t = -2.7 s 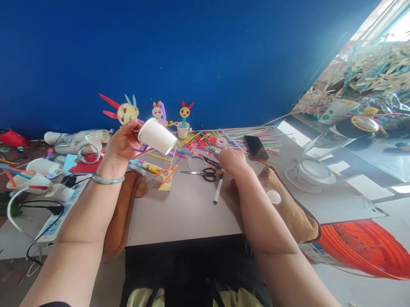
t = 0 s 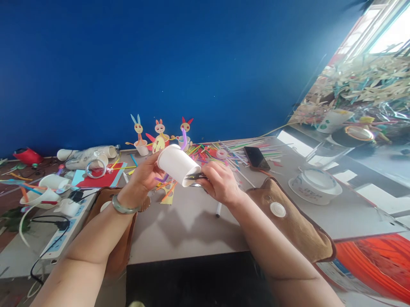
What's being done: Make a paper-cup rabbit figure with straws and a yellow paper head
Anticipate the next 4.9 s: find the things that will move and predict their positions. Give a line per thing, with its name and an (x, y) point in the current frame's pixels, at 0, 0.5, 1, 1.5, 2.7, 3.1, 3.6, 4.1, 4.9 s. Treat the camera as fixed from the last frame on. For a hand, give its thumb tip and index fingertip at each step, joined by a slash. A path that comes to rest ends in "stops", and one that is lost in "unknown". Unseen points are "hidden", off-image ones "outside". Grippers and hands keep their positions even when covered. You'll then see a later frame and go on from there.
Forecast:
white paper cup with purple and yellow straws: (178, 165) (175, 162) (176, 169) (180, 183) (183, 190) stops
yellow paper rabbit head with red ears: (159, 146) (154, 143) (160, 147) (173, 159) (174, 174) (164, 183) (151, 193) (159, 165) (161, 162)
small dark metal snips: (197, 177) (219, 173) (204, 163) (200, 171) (197, 173) (198, 174) (198, 174) (198, 174) hidden
left hand: (165, 149)/(169, 149) (162, 147)/(165, 144) (170, 155)/(166, 152) (179, 168)/(178, 165) (182, 182)/(183, 176) (183, 182)/(183, 179) (182, 180)/(182, 175) (157, 183)/(161, 167) (164, 165)/(167, 165)
right hand: (197, 181)/(199, 178) (218, 178)/(211, 171) (200, 162)/(206, 163) (202, 172)/(205, 171) (201, 175)/(206, 175) stops

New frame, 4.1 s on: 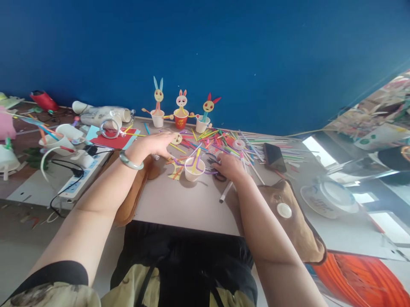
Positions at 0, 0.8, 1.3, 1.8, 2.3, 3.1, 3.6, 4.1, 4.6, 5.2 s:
white paper cup with purple and yellow straws: (194, 170) (194, 170) (194, 170) (194, 170) (194, 169) (186, 170) (185, 170) (179, 173) (176, 175) (191, 170)
yellow paper rabbit head with red ears: (176, 139) (178, 137) (180, 135) (178, 138) (171, 144) (171, 154) (172, 161) (175, 165) (174, 155) (152, 148)
left hand: (170, 156)/(177, 142) (178, 141)/(181, 142) (178, 129)/(175, 128) (176, 131)/(174, 132) (168, 135)/(167, 136) unknown
right hand: (215, 163)/(217, 162) (214, 162)/(217, 160) (212, 157)/(214, 155) (212, 153)/(212, 154) (209, 165)/(200, 161) (195, 171)/(195, 174) (195, 172)/(196, 174) (191, 171)/(191, 166) (188, 178)/(184, 176) (197, 173)/(196, 174)

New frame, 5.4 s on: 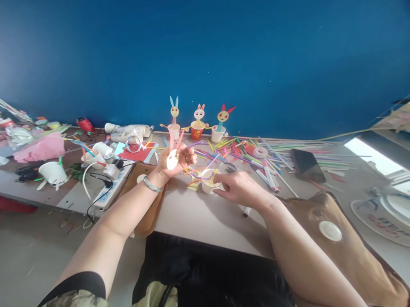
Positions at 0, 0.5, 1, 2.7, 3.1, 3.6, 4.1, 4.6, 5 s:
yellow paper rabbit head with red ears: (172, 159) (196, 157) (200, 170) (55, 174) (66, 179) (85, 183) (93, 187) stops
black hot glue gun: (119, 163) (119, 163) (119, 163) hidden (122, 150) (123, 211) (126, 220) (131, 220) (133, 221)
left hand: (179, 145)/(178, 153) (192, 148)/(189, 150) (198, 166)/(192, 165) (57, 179)/(59, 174) (61, 184)/(71, 184) (81, 188)/(89, 190) (86, 193)/(96, 196) stops
right hand: (216, 187)/(214, 185) (213, 183)/(216, 182) (208, 175)/(212, 181) (110, 164)/(112, 159) (123, 159)/(129, 151) (130, 218)/(129, 211) (133, 222)/(133, 216) (140, 220)/(138, 218) (142, 221)/(139, 220)

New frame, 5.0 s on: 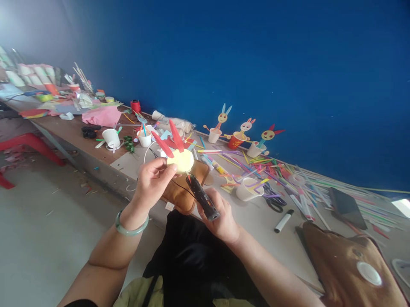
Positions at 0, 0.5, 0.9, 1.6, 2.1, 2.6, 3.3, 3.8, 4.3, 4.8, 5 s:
white paper cup with purple and yellow straws: (249, 189) (249, 189) (249, 189) (249, 189) (249, 189) (249, 189) (249, 189) (251, 193) (247, 200) (246, 206) (244, 207)
yellow paper rabbit head with red ears: (182, 160) (183, 160) (184, 161) (174, 156) (178, 140) (238, 162) (274, 189) (293, 180) (288, 172) (276, 175) (272, 175)
black hot glue gun: (202, 197) (202, 197) (202, 198) (198, 193) (170, 159) stops
left hand: (177, 164)/(179, 168) (178, 165)/(179, 168) (180, 164)/(180, 169) (168, 160)/(168, 161) (175, 146)/(175, 150) (239, 168)/(231, 166) (277, 213)/(261, 197) (268, 190)/(262, 186) (266, 185)/(261, 189) (263, 187)/(259, 190) (262, 188)/(257, 191)
right hand: (200, 201)/(201, 198) (199, 201)/(201, 198) (199, 201)/(199, 198) (196, 199)/(196, 192) (175, 163)/(176, 155) (238, 185)/(241, 185) (287, 202)/(283, 201) (301, 185)/(303, 189) (293, 176)/(295, 183) (279, 177)/(286, 182) (275, 177)/(280, 182)

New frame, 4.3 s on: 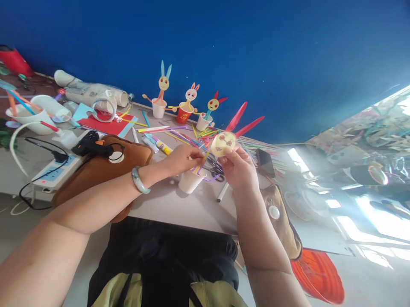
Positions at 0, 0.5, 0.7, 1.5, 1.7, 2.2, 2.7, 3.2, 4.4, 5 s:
white paper cup with purple and yellow straws: (191, 179) (190, 186) (189, 187) (187, 188) (187, 187) (186, 188) (183, 189) (180, 162) (184, 173) (184, 174)
yellow paper rabbit head with red ears: (223, 144) (213, 148) (210, 149) (205, 150) (205, 150) (204, 151) (205, 150) (210, 177) (215, 207) (213, 200)
left hand: (205, 161)/(202, 165) (203, 164)/(200, 167) (202, 165)/(199, 168) (201, 164)/(197, 170) (201, 161)/(196, 169) (203, 159)/(193, 170) (201, 159)/(194, 168) (198, 171)/(199, 170) (189, 186)/(207, 195) (188, 185)/(203, 187)
right hand: (226, 148)/(229, 154) (215, 150)/(222, 154) (211, 152)/(217, 155) (207, 152)/(213, 155) (206, 153)/(213, 155) (206, 154)/(212, 156) (205, 156)/(213, 156) (211, 173)/(215, 163) (215, 197)/(208, 192) (215, 192)/(206, 188)

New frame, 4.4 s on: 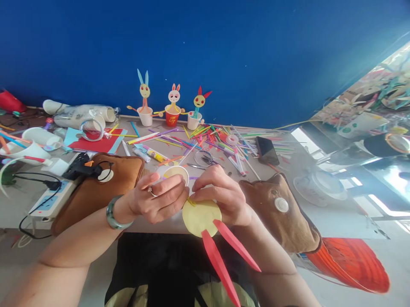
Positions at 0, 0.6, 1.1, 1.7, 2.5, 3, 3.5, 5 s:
white paper cup with purple and yellow straws: (175, 180) (176, 181) (179, 201) (180, 207) (181, 201) (181, 201) (179, 181) (182, 185)
yellow paper rabbit head with red ears: (202, 215) (201, 207) (202, 173) (193, 163) (196, 163) (197, 163) (180, 144) (191, 163)
left hand: (176, 195)/(195, 202) (177, 193)/(191, 194) (191, 188)/(193, 186) (190, 177)/(188, 182) (188, 184)/(185, 186) (188, 185)/(185, 185) (182, 166)/(180, 164) (185, 176)/(183, 176)
right hand: (197, 206)/(191, 201) (196, 200)/(189, 196) (192, 177)/(191, 177) (188, 175)/(185, 168) (188, 168)/(185, 166) (188, 170)/(185, 168) (195, 164)/(197, 156) (185, 167)/(184, 169)

